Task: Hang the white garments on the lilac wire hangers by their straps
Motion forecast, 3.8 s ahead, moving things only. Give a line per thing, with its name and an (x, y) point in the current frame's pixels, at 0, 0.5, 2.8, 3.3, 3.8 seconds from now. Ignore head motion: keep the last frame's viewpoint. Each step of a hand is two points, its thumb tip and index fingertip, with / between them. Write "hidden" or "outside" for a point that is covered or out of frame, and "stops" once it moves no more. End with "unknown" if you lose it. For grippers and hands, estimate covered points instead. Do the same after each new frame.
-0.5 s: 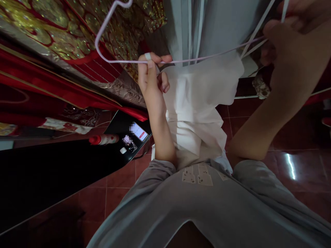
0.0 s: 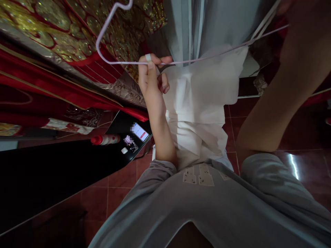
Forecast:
lilac wire hanger: (199, 59) (192, 59) (201, 57) (207, 57) (200, 56)
left hand: (149, 59)/(158, 67) (149, 57)/(159, 65) (131, 59)/(139, 58) (131, 59)/(141, 60) (135, 61)/(145, 63)
right hand: outside (258, 22)/(244, 23) unknown

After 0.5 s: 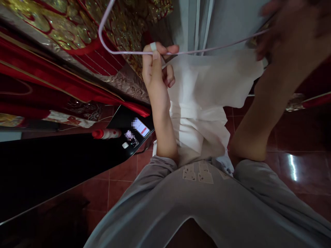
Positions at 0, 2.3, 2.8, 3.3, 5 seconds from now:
lilac wire hanger: (199, 51) (209, 49) (214, 49) (207, 48) (212, 48)
left hand: (153, 48)/(163, 57) (133, 49)/(142, 48) (134, 50)/(144, 51) (138, 52)/(148, 54) (147, 49)/(162, 59)

